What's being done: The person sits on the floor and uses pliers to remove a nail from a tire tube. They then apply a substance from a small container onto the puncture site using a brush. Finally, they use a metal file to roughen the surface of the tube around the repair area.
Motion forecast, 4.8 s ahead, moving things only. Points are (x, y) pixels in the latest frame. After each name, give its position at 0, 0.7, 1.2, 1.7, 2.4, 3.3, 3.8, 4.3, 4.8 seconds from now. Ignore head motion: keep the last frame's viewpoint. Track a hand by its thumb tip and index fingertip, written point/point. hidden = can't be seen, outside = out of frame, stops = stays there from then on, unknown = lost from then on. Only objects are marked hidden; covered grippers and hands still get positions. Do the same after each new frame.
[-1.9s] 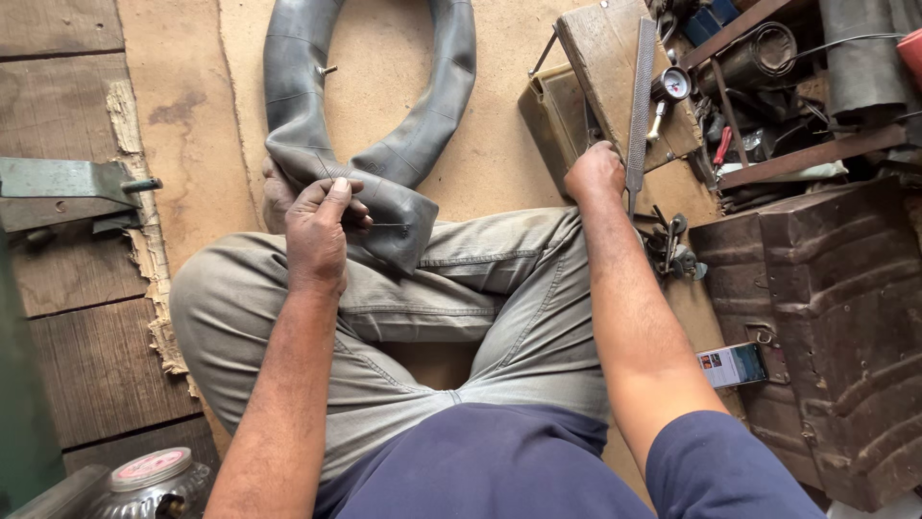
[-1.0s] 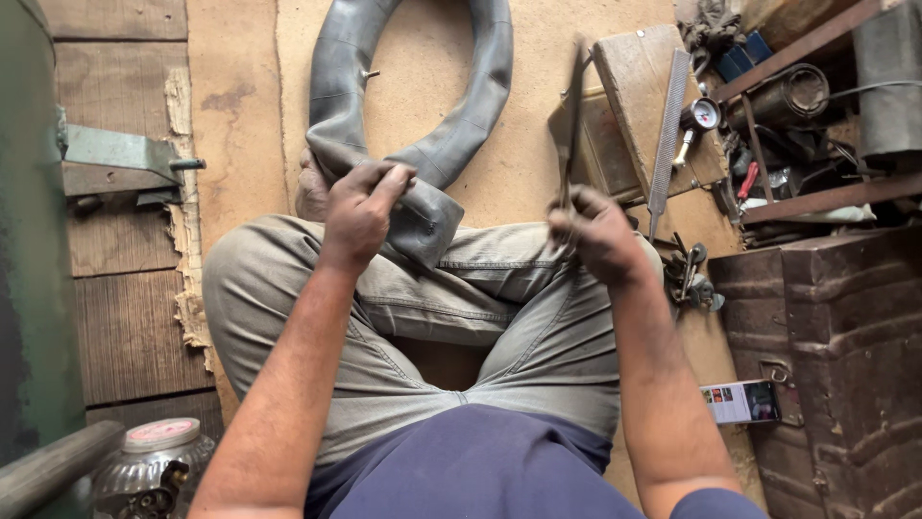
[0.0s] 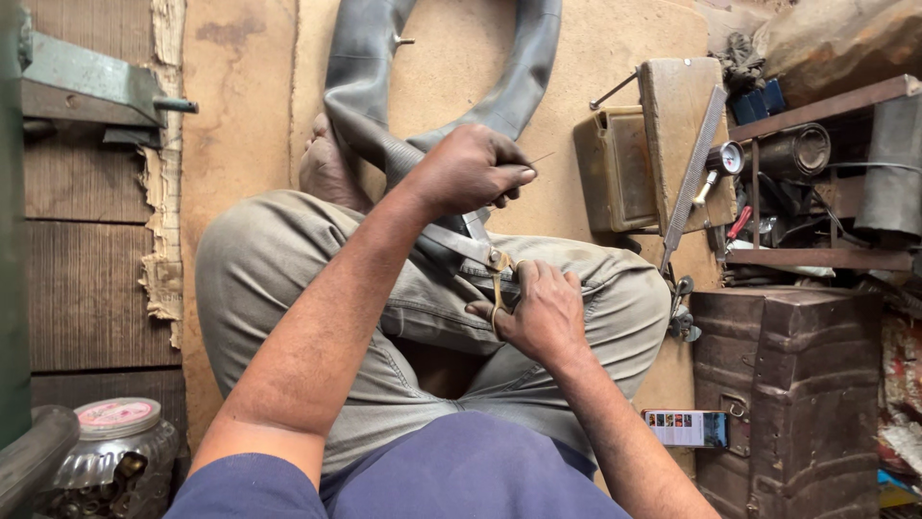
metal scissors with brass handles: (493, 259) (493, 243) (493, 246) (563, 159) (570, 148) stops
thin needle with thread: (540, 160) (536, 152) (537, 152) (462, 62) (504, 157) hidden hidden hidden (533, 160)
left hand: (533, 171)/(530, 173) (532, 166)/(531, 171) (534, 166)/(532, 173) (474, 78)/(487, 87) (508, 158)/(500, 164) (486, 193)/(476, 188) (535, 179)/(535, 169) (544, 179)/(540, 176) (525, 160)/(521, 161)
right hand: (471, 310)/(521, 280) (483, 297)/(520, 262) (484, 292)/(518, 262) (536, 189)/(563, 206) (514, 154)/(507, 138) (582, 128)/(581, 129) (555, 175)/(547, 174) (561, 165)/(553, 153) (573, 158)/(566, 147)

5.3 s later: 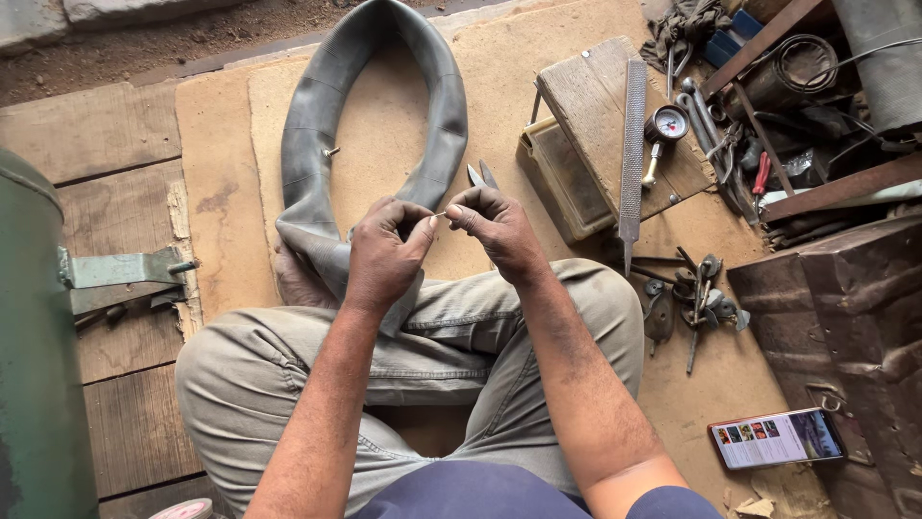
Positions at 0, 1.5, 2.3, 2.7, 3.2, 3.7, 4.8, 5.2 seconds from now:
right hand: (453, 211)/(451, 210) (469, 194)/(455, 200) (454, 208)/(447, 211) (455, 206)/(453, 222) (452, 211)/(450, 210) (451, 206)/(443, 215) (448, 204)/(435, 208) (445, 212)/(442, 211)

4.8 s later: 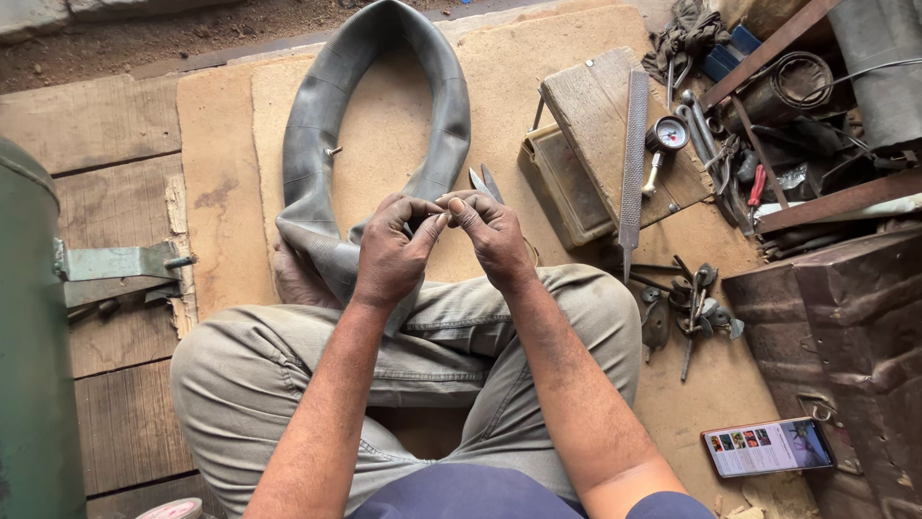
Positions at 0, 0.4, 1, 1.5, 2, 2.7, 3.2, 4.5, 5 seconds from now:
thin needle with thread: (447, 212) (440, 211) (440, 216) (442, 219) (428, 212) (432, 219) (438, 225) (444, 214) (438, 210)
left hand: (444, 218)/(441, 217) (436, 217)/(432, 216) (438, 222)/(432, 223) (440, 225)/(434, 226) (421, 212)/(423, 212) (427, 224)/(422, 224) (432, 229)/(425, 230) (440, 221)/(435, 219) (438, 218)/(430, 209)
right hand: (454, 204)/(440, 208) (451, 212)/(447, 211) (451, 209)/(445, 212) (453, 206)/(447, 215) (442, 226)/(437, 220) (444, 220)/(441, 216) (450, 215)/(443, 221) (459, 213)/(454, 215) (469, 204)/(458, 204)

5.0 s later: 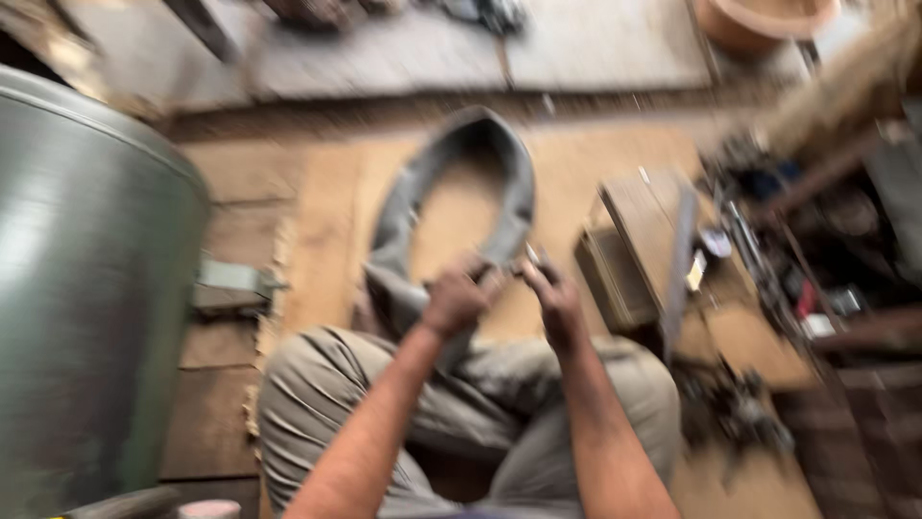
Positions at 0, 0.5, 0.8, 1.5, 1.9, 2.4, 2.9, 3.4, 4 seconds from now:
left hand: (502, 279)/(495, 270) (491, 266)/(492, 267) (494, 255)/(497, 257) (500, 277)/(493, 277) (501, 281)/(495, 282) (501, 281)/(496, 283) (500, 272)/(492, 269) (498, 269)/(494, 269) (488, 264)/(486, 270)
right hand: (530, 270)/(520, 270) (513, 276)/(508, 268) (506, 272)/(500, 268) (512, 272)/(508, 269) (513, 271)/(510, 276) (516, 265)/(513, 280) (517, 265)/(508, 265) (514, 265)/(510, 267) (591, 246)/(594, 246)

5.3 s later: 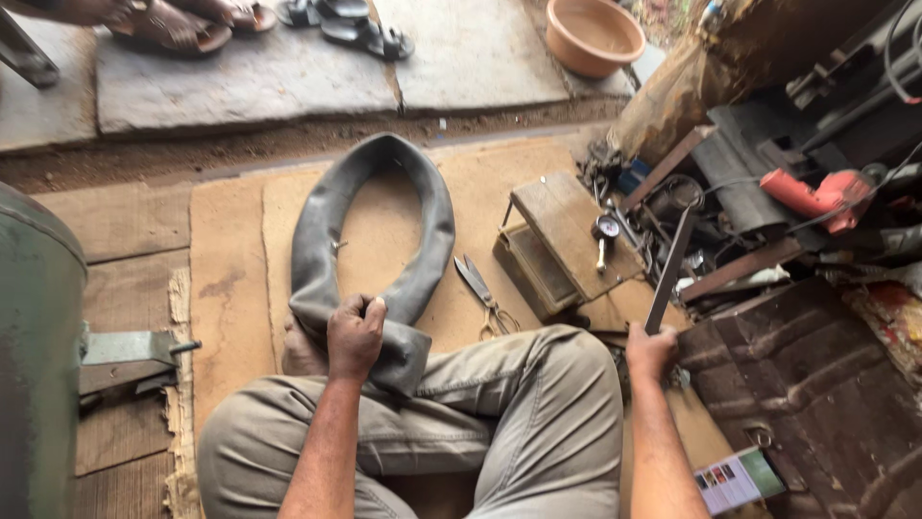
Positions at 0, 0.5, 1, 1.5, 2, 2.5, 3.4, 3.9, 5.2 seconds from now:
thin needle with thread: hidden hidden (477, 280) hidden hidden hidden (466, 275) (465, 281) (456, 272)
long metal file: (670, 274) (635, 327) (620, 332) stops
round tire pressure gauge: (606, 231) (606, 231) (607, 222) (600, 241) (726, 268) (818, 359) (810, 360) stops
yellowish plastic box with hinged lid: (537, 271) (537, 271) (537, 271) (537, 271) (537, 271) (537, 271) (527, 248) (526, 258) (494, 261)
left hand: (379, 300)/(381, 308) (418, 307)/(414, 311) (466, 281)/(461, 290) (339, 277)/(337, 284) (337, 282)/(340, 299) (345, 289)/(344, 297) (455, 279)/(461, 289) (454, 286)/(458, 295) (447, 274)/(443, 285)
right hand: (636, 324)/(654, 327) (625, 349)/(652, 350) (611, 260)/(595, 216) (610, 258)/(593, 227) (707, 269)/(746, 264) (797, 321)/(835, 334) (503, 284)/(528, 243) (515, 246)/(551, 243) (518, 232)/(518, 225)

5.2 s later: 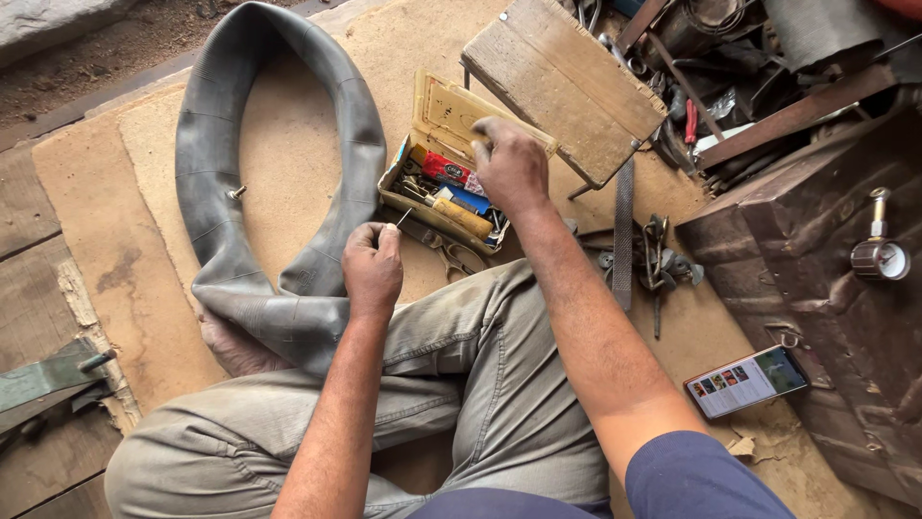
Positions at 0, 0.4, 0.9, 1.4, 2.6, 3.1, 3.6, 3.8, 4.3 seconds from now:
left hand: (390, 224)/(391, 236) (447, 228)/(443, 225) (441, 239)/(437, 241) (444, 244)/(440, 238) (379, 226)/(379, 232) (384, 224)/(383, 230) stops
right hand: (475, 143)/(474, 133) (478, 173)/(475, 163) (473, 196)/(469, 195) (466, 200)/(470, 185) (428, 190)/(418, 162) (431, 188)/(421, 162) (430, 191)/(420, 164) (427, 192)/(417, 165) (422, 199)/(409, 171)

